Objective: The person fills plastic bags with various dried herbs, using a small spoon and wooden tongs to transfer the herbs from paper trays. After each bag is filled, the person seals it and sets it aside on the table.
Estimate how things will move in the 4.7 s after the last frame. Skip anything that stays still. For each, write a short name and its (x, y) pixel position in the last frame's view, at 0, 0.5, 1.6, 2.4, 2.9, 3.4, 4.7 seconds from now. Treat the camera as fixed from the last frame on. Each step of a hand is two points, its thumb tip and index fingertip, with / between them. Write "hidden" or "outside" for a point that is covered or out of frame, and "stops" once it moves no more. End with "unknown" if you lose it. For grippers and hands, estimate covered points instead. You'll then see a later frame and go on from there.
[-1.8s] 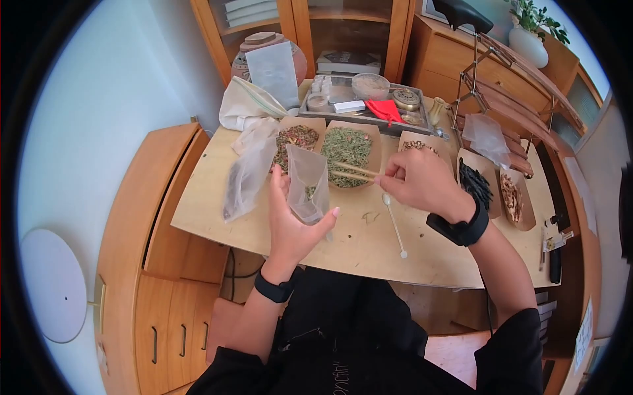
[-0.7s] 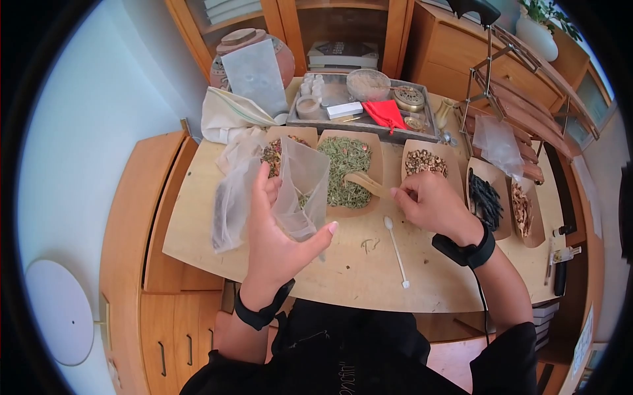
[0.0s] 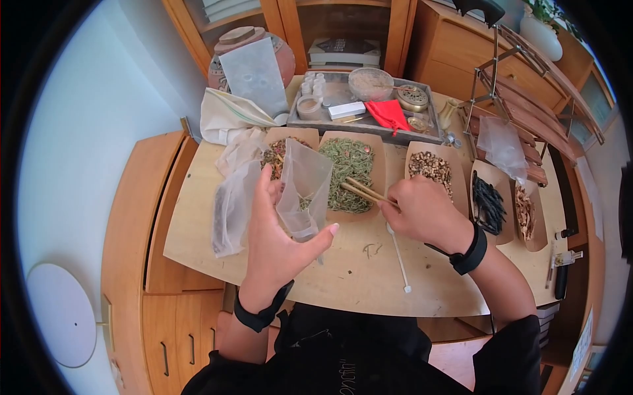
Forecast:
translucent bag with green herbs: (304, 192) (306, 191) (300, 188) (304, 188) (312, 184) (313, 183) (308, 183)
wooden tongs: (369, 194) (369, 193) (393, 193) (365, 207) (376, 181) (348, 174) (362, 181)
right hand: (384, 207)/(399, 207) (389, 202)/(400, 209) (419, 196)/(435, 217) (382, 219)/(397, 220) (399, 198)/(409, 211) (378, 188)/(397, 203) (374, 190)/(386, 203)

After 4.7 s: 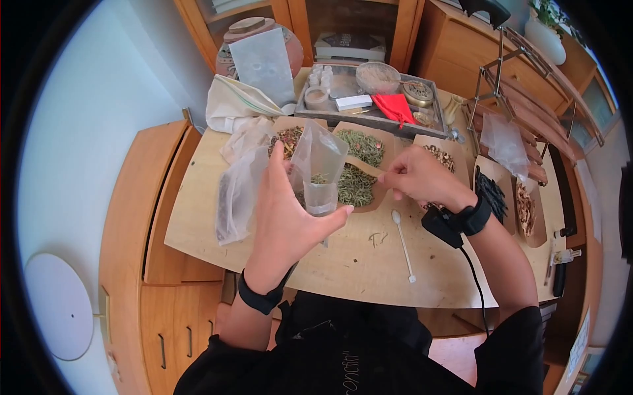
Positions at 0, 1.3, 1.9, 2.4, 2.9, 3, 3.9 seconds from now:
wooden tongs: (370, 170) (387, 174) (384, 179) (371, 179) (394, 137) (387, 132) (387, 170)
right hand: (382, 179)/(393, 192) (406, 188)/(421, 183) (403, 178)/(416, 203) (387, 180)/(400, 197) (420, 142)/(429, 164) (419, 137)/(429, 163) (405, 174)/(415, 196)

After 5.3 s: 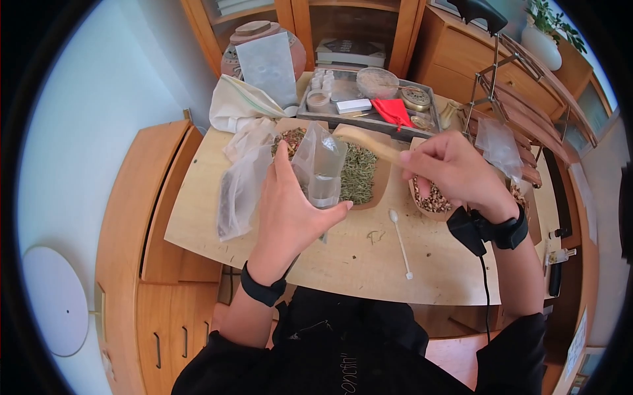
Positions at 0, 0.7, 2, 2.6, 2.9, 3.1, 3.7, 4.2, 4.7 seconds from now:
wooden tongs: (376, 147) (377, 164) (359, 164) (387, 175) (380, 178) (374, 177) (379, 176) (397, 141) (357, 167)
right hand: (404, 158)/(414, 184) (389, 167)/(400, 185) (387, 168)/(400, 191) (403, 178)/(415, 201) (394, 176)/(402, 198) (387, 179)/(397, 199) (395, 178)/(399, 195) (417, 143)/(423, 166) (377, 166)/(396, 185)

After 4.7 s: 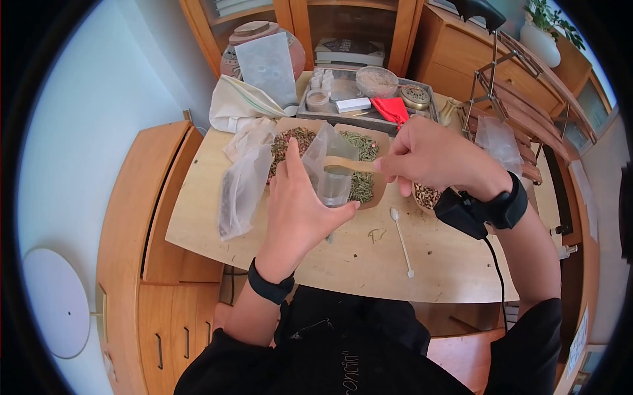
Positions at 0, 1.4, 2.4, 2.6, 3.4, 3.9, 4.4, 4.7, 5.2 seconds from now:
translucent bag with green herbs: (329, 168) (282, 197) (334, 193) (331, 192) (334, 197) (336, 197) (331, 182) (330, 170) (333, 172)
wooden tongs: (357, 165) (369, 192) (401, 160) (396, 170) (388, 181) (380, 187) (387, 162) (391, 140) (370, 160)
left hand: (349, 204)/(291, 141) (264, 221)/(271, 147) (348, 235)/(306, 158) (350, 233)/(304, 156) (353, 234)/(309, 166) (355, 234)/(313, 165) (345, 218)/(292, 152) (343, 205)/(289, 142) (348, 208)/(294, 143)
right hand: (377, 163)/(397, 183) (384, 199)/(395, 198) (420, 167)/(432, 179) (417, 172)/(428, 184) (410, 182)/(419, 196) (393, 190)/(398, 201) (404, 164)/(411, 181) (413, 141)/(422, 163) (394, 155)/(410, 174)

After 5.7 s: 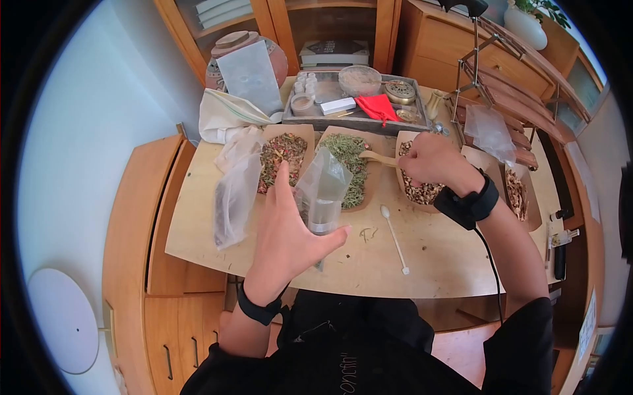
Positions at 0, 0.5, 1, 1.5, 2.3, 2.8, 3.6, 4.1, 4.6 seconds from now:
translucent bag with green herbs: (323, 193) (333, 196) (351, 202) (315, 182) (313, 168) (281, 181) (291, 189) (310, 190) (311, 189)
wooden tongs: (384, 160) (369, 181) (377, 171) (383, 146) (360, 143) (387, 149) (384, 174) (371, 193) (378, 198)
left hand: (341, 228)/(281, 164) (347, 232)/(293, 168) (363, 239)/(311, 172) (331, 212)/(272, 158) (339, 202)/(273, 142) (335, 215)/(251, 143) (321, 227)/(272, 156) (338, 233)/(273, 151) (343, 235)/(279, 152)
right hand: (402, 160)/(416, 178) (374, 179)/(387, 194) (386, 171)/(394, 186) (400, 146)/(406, 164) (392, 150)/(415, 166) (410, 156)/(417, 172) (407, 181)/(418, 194) (397, 203)/(406, 199) (405, 207)/(412, 200)

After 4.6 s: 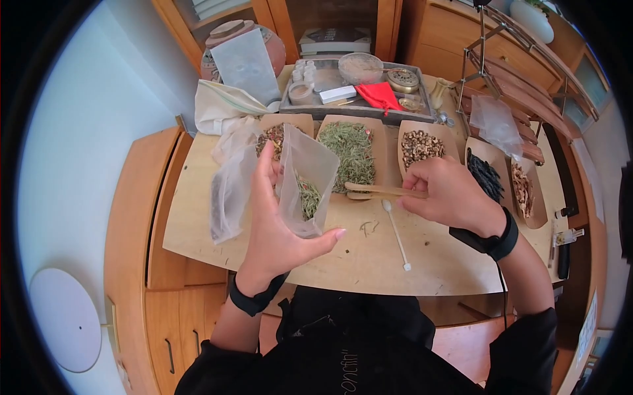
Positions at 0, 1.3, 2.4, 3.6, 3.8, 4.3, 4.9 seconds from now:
translucent bag with green herbs: (307, 183) (312, 184) (311, 169) (304, 168) (306, 168) (305, 167) (307, 161)
wooden tongs: (379, 192) (375, 169) (383, 145) (384, 156) (366, 158) (365, 163) (363, 135)
left hand: (341, 231)/(272, 144) (342, 229)/(292, 150) (327, 206)/(270, 141) (322, 204)/(261, 142) (323, 205)/(263, 141) (323, 203)/(264, 141) (327, 196)/(264, 139)
right hand: (407, 202)/(415, 194) (394, 168)/(408, 193) (396, 143)/(406, 164) (396, 154)/(409, 175) (377, 157)/(391, 179) (372, 160)/(382, 177) (383, 129)/(395, 150)

